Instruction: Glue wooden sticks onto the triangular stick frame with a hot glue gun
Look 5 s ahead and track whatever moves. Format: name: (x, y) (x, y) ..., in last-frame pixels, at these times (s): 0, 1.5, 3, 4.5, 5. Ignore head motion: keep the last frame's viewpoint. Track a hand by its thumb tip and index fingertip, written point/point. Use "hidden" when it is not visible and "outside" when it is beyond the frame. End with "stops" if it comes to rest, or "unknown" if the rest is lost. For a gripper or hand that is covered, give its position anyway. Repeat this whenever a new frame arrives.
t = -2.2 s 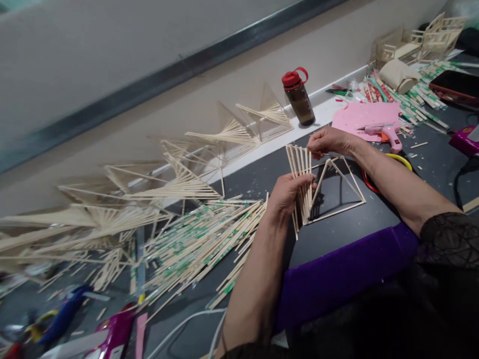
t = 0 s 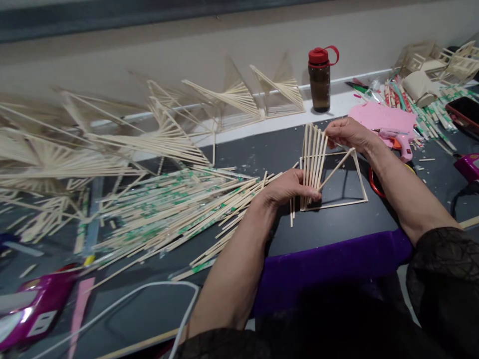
left hand: (321, 198)/(316, 193) (321, 199)/(316, 193) (315, 186)/(317, 182) (330, 154)/(321, 156) (330, 156)/(321, 156)

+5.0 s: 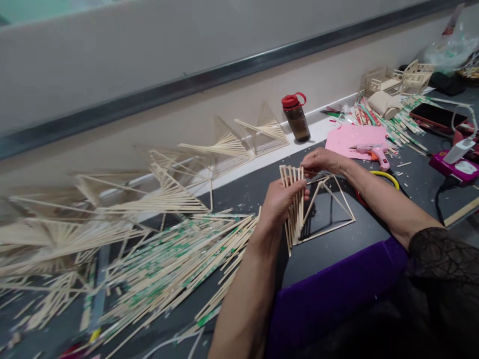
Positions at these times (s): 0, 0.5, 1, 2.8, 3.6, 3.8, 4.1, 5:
pink hot glue gun: (374, 152) (374, 152) (374, 152) (379, 138) (332, 121) (331, 132) (327, 140) (327, 143)
right hand: (300, 167)/(310, 171) (298, 165)/(309, 168) (300, 166)/(306, 168) (382, 144)/(386, 153) (334, 137)/(333, 133) (334, 139)/(338, 146) (326, 147)/(333, 154) (330, 148)/(337, 157)

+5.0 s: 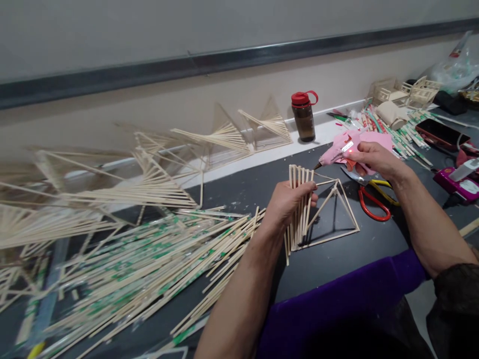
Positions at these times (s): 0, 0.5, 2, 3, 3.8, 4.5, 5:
pink hot glue gun: (341, 150) (339, 150) (349, 142) (383, 146) (383, 152) stops
right hand: (343, 155)/(348, 165) (342, 157)/(350, 167) (354, 147)/(355, 156) (384, 149)/(396, 150) (314, 170)/(313, 177) stops

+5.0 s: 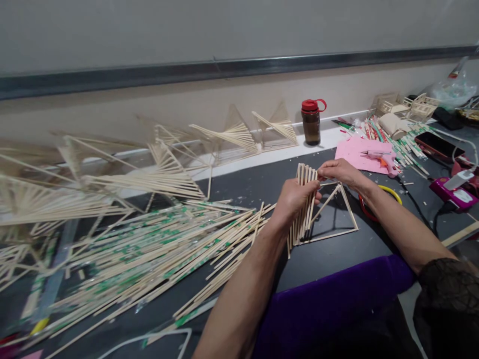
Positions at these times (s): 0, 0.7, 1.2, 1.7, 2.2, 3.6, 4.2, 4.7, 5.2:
left hand: (320, 185)/(319, 188) (315, 218)/(314, 211) (313, 226)/(312, 220) (314, 226)/(312, 219) (314, 225)/(312, 220) (315, 225)/(313, 220) (317, 214)/(318, 218) (321, 227)/(320, 222) (320, 227)/(319, 223)
right hand: (318, 174)/(318, 178) (322, 173)/(322, 177) (322, 173)/(323, 177) (322, 173)/(322, 177) (321, 173)/(323, 177) (319, 174)/(322, 178) (324, 173)/(326, 175) (324, 173)/(330, 176) (328, 165)/(326, 163)

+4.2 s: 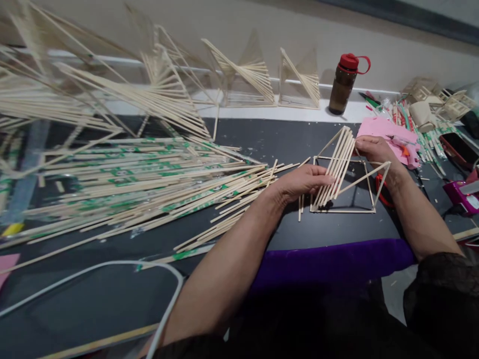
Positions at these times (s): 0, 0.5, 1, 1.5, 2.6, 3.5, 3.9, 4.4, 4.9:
left hand: (340, 183)/(337, 189) (341, 197)/(339, 193) (341, 197)/(338, 193) (343, 183)/(337, 183) (342, 179)/(336, 178) (345, 182)/(339, 181) (344, 183)/(340, 184) (326, 159)/(324, 160) (303, 168)/(301, 169)
right hand: (353, 144)/(351, 148) (353, 144)/(356, 150) (360, 137)/(355, 135) (363, 133)/(364, 142) (365, 138)/(367, 142) (353, 141)/(352, 149) (357, 137)/(352, 150) (367, 129)/(368, 137) (383, 168)/(374, 157)

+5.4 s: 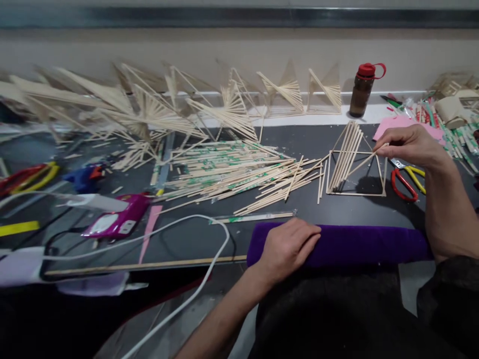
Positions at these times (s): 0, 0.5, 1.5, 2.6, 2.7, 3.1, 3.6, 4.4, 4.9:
short wooden stick: (320, 184) (320, 184) (320, 184) (320, 184) (320, 184) (322, 168) (301, 177) stops
short wooden stick: (323, 179) (323, 179) (323, 179) (323, 179) (323, 179) (325, 167) (308, 176) stops
left hand: (319, 235)/(322, 235) (278, 222)/(283, 220) (293, 159)/(297, 157) (293, 153)/(294, 146) (312, 171)/(312, 167) (324, 183)/(327, 179) (279, 164)/(281, 165) (281, 161)/(284, 162) (286, 156)/(292, 153)

